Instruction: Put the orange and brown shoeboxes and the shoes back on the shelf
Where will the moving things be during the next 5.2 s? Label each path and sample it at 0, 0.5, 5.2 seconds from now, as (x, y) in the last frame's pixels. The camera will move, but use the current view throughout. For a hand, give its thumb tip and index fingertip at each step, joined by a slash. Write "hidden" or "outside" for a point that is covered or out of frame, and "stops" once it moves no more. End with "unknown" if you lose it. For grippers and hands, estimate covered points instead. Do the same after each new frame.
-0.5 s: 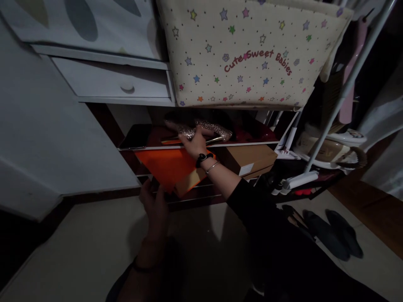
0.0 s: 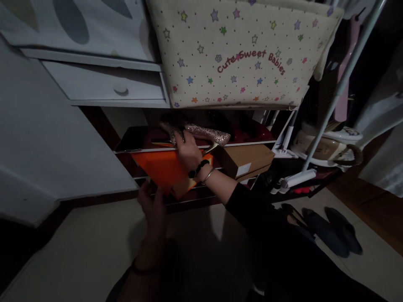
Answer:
right hand: (181, 144)/(174, 132) (214, 164)/(206, 152) unknown

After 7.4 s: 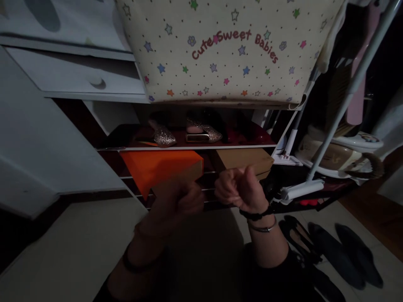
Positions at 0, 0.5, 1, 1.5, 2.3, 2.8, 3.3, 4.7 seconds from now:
brown cardboard shoebox: (244, 162) (244, 162) (244, 162) (244, 162) (238, 169) (242, 183) (270, 208) (236, 164)
left hand: (180, 170)/(180, 201) (159, 168)/(173, 201) (165, 167)/(175, 201) (202, 182)/(190, 197) (215, 178)/(221, 179) (214, 189)/(226, 192) (204, 185)/(215, 183) (205, 185)/(211, 177)
right hand: (246, 163)/(234, 192) (252, 166)/(240, 198) (252, 167)/(241, 198) (233, 173)/(241, 187) (236, 192)/(246, 166) (243, 218)/(234, 208) (273, 267)/(327, 246) (250, 158)/(240, 158)

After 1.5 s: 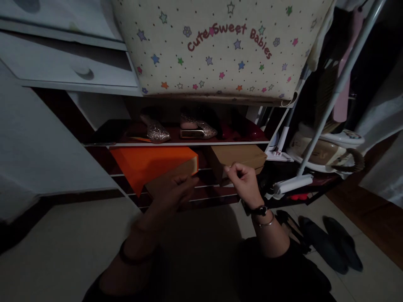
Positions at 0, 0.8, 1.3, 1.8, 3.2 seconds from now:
brown cardboard shoebox: (237, 159) (232, 165) (236, 178) (264, 201) (230, 161)
left hand: (197, 177)/(185, 192) (209, 175)/(216, 175) (209, 185)/(221, 188) (199, 181)/(209, 179) (200, 181)/(205, 174)
right hand: (228, 167)/(236, 181) (231, 187)/(240, 161) (238, 212)/(229, 203) (267, 256)/(315, 233) (244, 154)/(235, 155)

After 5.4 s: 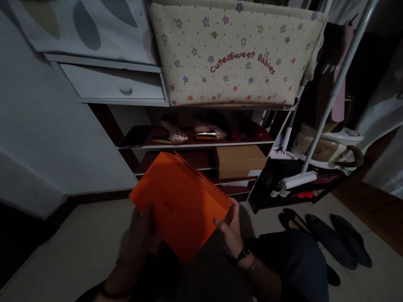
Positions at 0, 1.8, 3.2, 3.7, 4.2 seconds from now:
orange shoebox: (180, 204) (187, 163) (186, 157) stops
gold glitter high heel: (174, 133) (174, 133) (166, 124) (170, 123) (172, 124)
gold glitter high heel: (211, 131) (211, 131) (210, 127) (197, 124) (194, 125)
right hand: (216, 220)/(228, 199) (207, 190)/(210, 176) (208, 130)/(211, 119) (196, 128)/(205, 114) (190, 142)/(199, 122)

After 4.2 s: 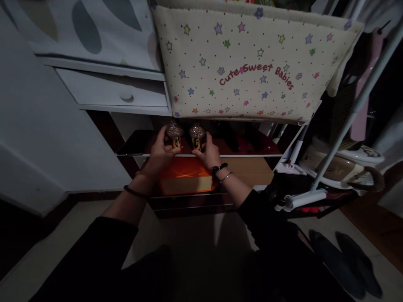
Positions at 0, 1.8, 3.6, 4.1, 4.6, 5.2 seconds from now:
dark red high heel: (264, 143) (258, 135) (248, 137) stops
right hand: (193, 152)/(203, 131) (249, 140)/(258, 129) (240, 147)/(252, 132) (247, 167)/(252, 158) (241, 184)/(248, 152) (253, 211)/(256, 158)

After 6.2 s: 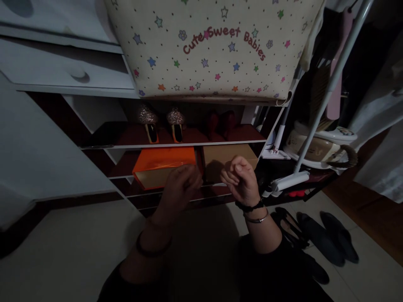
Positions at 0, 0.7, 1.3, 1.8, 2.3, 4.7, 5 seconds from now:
brown cardboard shoebox: (227, 159) (227, 159) (227, 159) (227, 159) (227, 161) (244, 196) (238, 187)
left hand: (195, 165)/(186, 185) (213, 199)/(205, 212) (218, 203)/(212, 215) (213, 204)/(210, 207) (205, 180)/(206, 179) (196, 191)/(203, 184) (198, 191)/(205, 183)
right hand: (234, 166)/(232, 171) (209, 212)/(216, 218) (212, 216)/(212, 223) (211, 216)/(207, 219) (227, 173)/(229, 156) (278, 223)/(271, 214) (269, 207)/(262, 203)

